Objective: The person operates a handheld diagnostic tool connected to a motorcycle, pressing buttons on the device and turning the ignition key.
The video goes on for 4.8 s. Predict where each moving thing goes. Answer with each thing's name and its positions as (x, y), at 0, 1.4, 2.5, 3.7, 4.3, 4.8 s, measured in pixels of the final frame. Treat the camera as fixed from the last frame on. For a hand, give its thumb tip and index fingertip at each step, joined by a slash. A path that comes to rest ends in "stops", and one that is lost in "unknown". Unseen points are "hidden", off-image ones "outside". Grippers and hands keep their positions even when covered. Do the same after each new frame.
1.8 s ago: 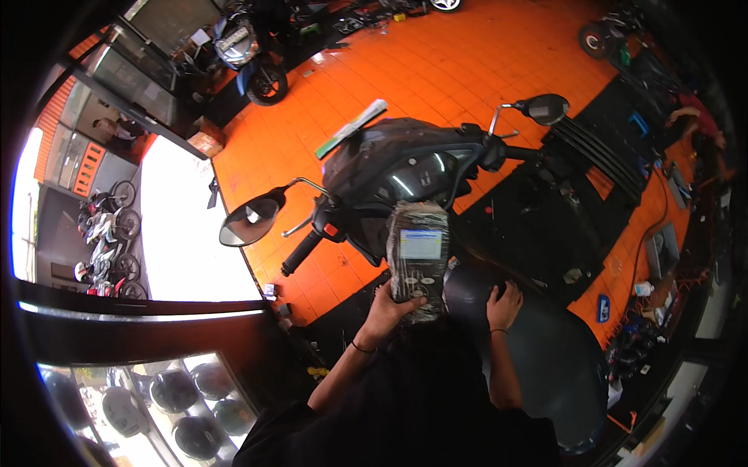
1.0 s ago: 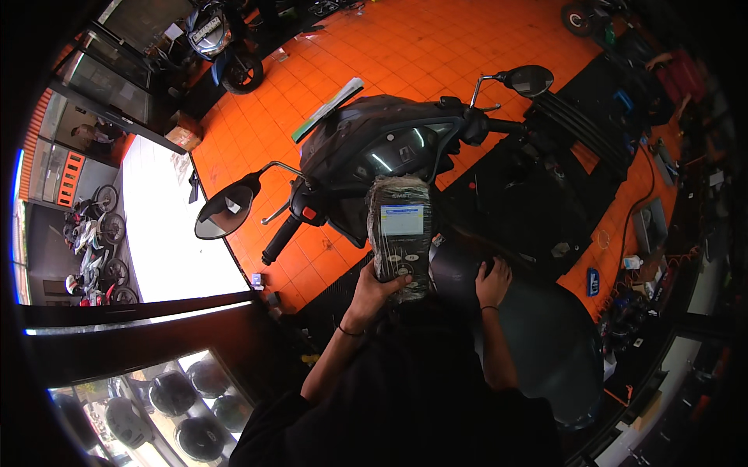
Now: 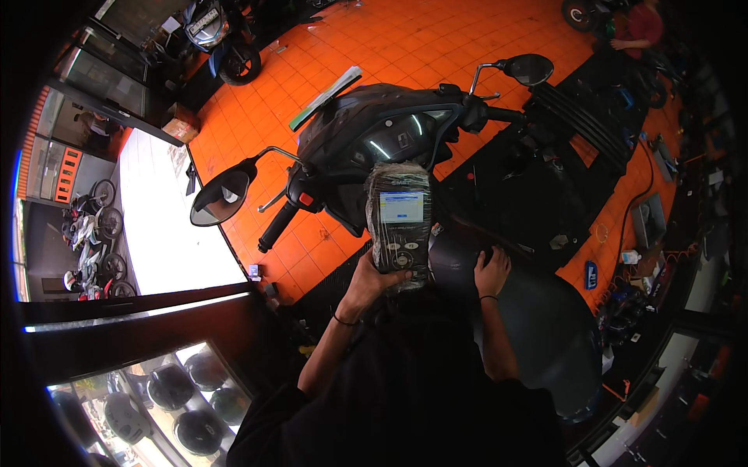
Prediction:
right hand: (484, 252)/(495, 247) (416, 274)/(412, 243) (412, 278)/(415, 242) stops

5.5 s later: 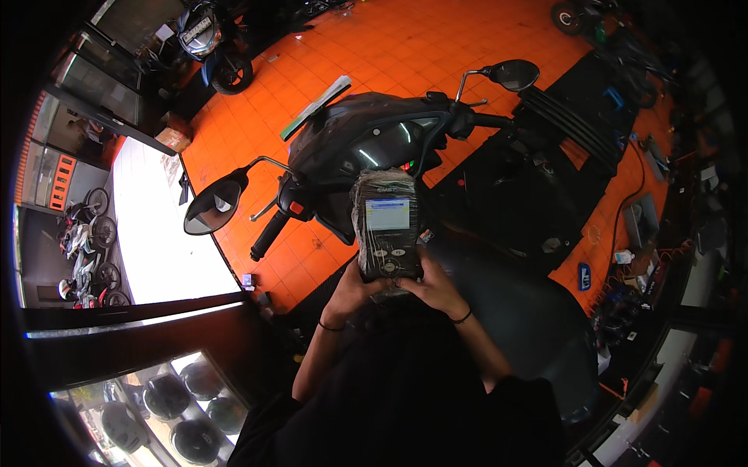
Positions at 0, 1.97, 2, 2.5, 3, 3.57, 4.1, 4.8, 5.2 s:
plastic-wrapped handheld diagnostic scanner: (387, 231) (366, 237) (366, 237) (365, 236) (362, 234) (354, 244) stops
left hand: (391, 281)/(390, 253) (387, 283)/(377, 258) (388, 283)/(377, 258) (387, 283)/(377, 258) (384, 278)/(372, 257) (378, 286)/(366, 265) stops
right hand: (398, 283)/(400, 247) (411, 164)/(412, 152) (411, 163)/(413, 152) (410, 158)/(412, 148) (410, 158)/(412, 149) stops

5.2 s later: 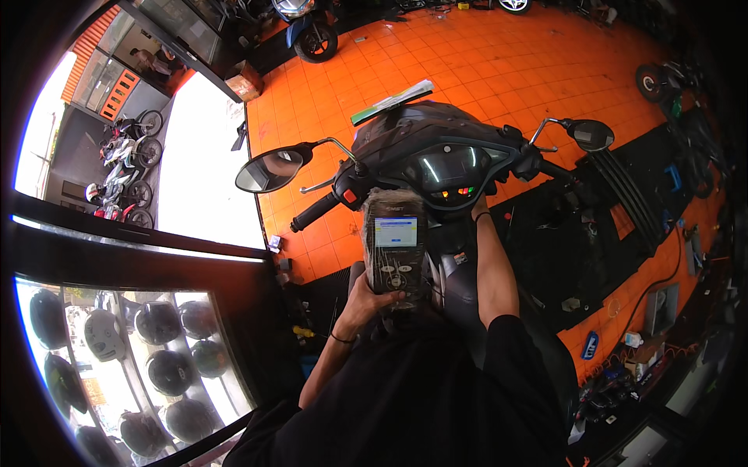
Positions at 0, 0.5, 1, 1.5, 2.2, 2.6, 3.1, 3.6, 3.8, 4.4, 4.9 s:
plastic-wrapped handheld diagnostic scanner: (395, 248) (399, 248) (404, 244) (407, 243) (423, 249) stops
right hand: (473, 180)/(473, 175) (474, 180)/(473, 175) (482, 181)/(479, 177) (439, 277)/(435, 269) (413, 280)/(422, 262) (415, 282)/(421, 266) (412, 287)/(424, 260) (413, 298)/(425, 268) stops

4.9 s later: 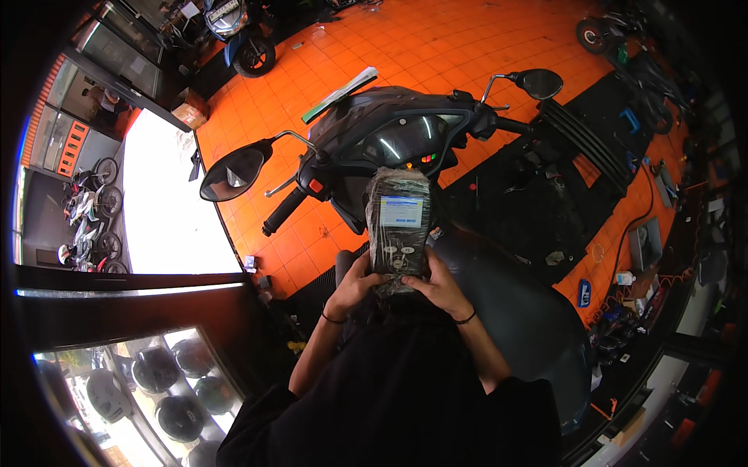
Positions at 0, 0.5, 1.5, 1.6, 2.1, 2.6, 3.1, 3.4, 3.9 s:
plastic-wrapped handheld diagnostic scanner: (400, 228) (397, 228) (398, 229) (398, 229) (396, 228) (398, 228) (395, 228) (381, 229) (367, 237)
left hand: (388, 276)/(393, 252) (396, 276)/(393, 250) (393, 272)/(394, 254) (394, 274)/(393, 252) (393, 273)/(393, 252) (395, 272)/(395, 253) (394, 277)/(391, 252) (395, 281)/(384, 250) (389, 282)/(375, 256)
right hand: (402, 280)/(406, 247) (402, 278)/(406, 245) (401, 278)/(406, 245) (401, 278)/(406, 245) (402, 279)/(404, 245) (403, 281)/(407, 245) (402, 279)/(405, 246) (451, 195)/(445, 194) (420, 162)/(422, 154)

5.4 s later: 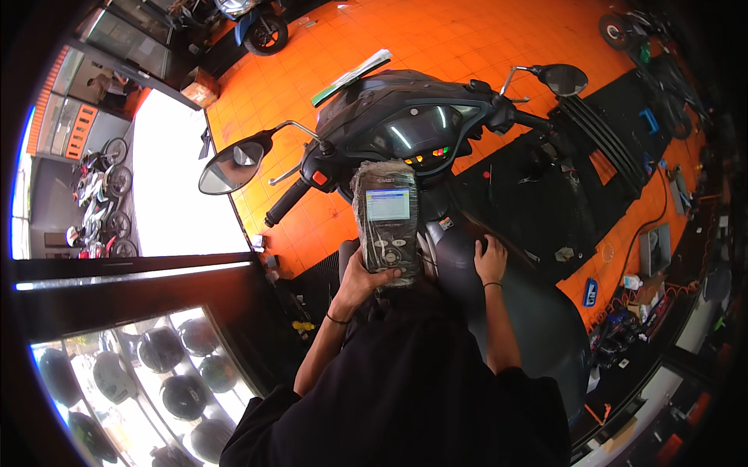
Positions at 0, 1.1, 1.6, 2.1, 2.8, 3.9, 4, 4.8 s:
plastic-wrapped handheld diagnostic scanner: (389, 222) (396, 223) (398, 224) (398, 223) (397, 223) (407, 219) (405, 219) (411, 217)

